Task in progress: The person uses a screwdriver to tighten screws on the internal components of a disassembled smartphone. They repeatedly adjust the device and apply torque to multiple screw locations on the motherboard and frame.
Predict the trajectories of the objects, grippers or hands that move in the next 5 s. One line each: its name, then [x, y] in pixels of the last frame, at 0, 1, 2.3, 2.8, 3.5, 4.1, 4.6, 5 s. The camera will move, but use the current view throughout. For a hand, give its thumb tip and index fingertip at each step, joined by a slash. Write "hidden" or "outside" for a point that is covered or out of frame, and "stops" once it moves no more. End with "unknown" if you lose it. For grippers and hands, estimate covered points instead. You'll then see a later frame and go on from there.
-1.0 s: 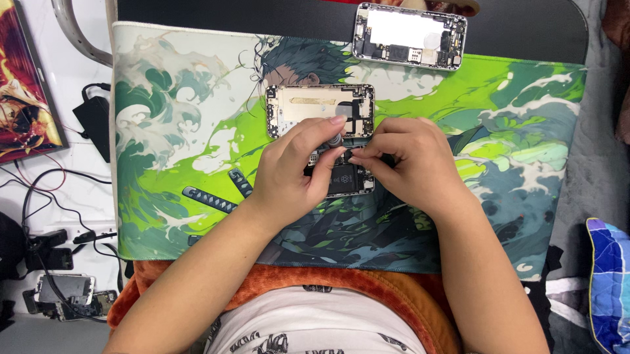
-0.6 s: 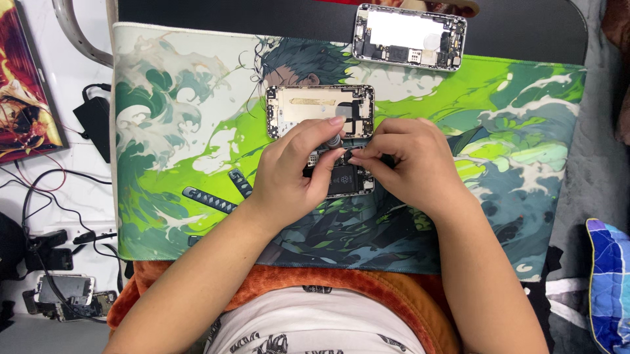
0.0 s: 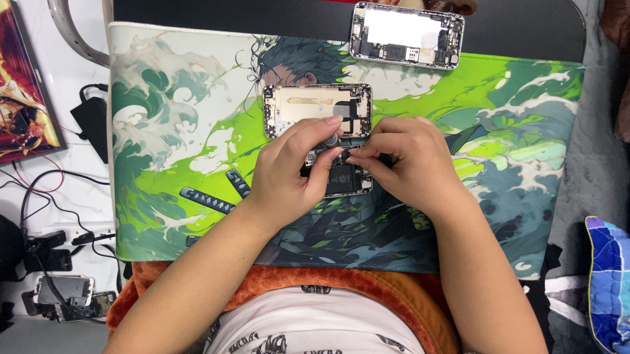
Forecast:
left hand: [338, 148]/[332, 121] [338, 150]/[333, 124] [338, 148]/[333, 121] [339, 147]/[332, 120] [338, 148]/[332, 119] [338, 148]/[333, 120] [338, 148]/[331, 119] [334, 148]/[320, 117]

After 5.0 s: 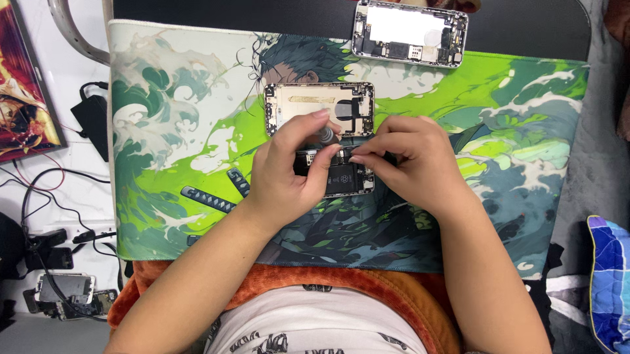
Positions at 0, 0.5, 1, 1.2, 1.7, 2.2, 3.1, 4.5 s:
small gray precision screwdriver: [326, 136] [336, 145] [335, 144] [334, 144] [334, 143] [343, 149] [358, 165] [329, 134]
left hand: [336, 147]/[321, 114] [345, 155]/[328, 126] [346, 155]/[324, 128] [344, 154]/[320, 128] [340, 154]/[325, 123] [350, 158]/[342, 130] [331, 190]/[372, 169] [340, 150]/[323, 113]
right hand: [358, 162]/[361, 154] [353, 162]/[356, 153] [355, 162]/[355, 151] [355, 160]/[355, 149] [370, 149]/[376, 141] [368, 155]/[371, 147] [370, 157]/[370, 150] [390, 127]/[392, 122]

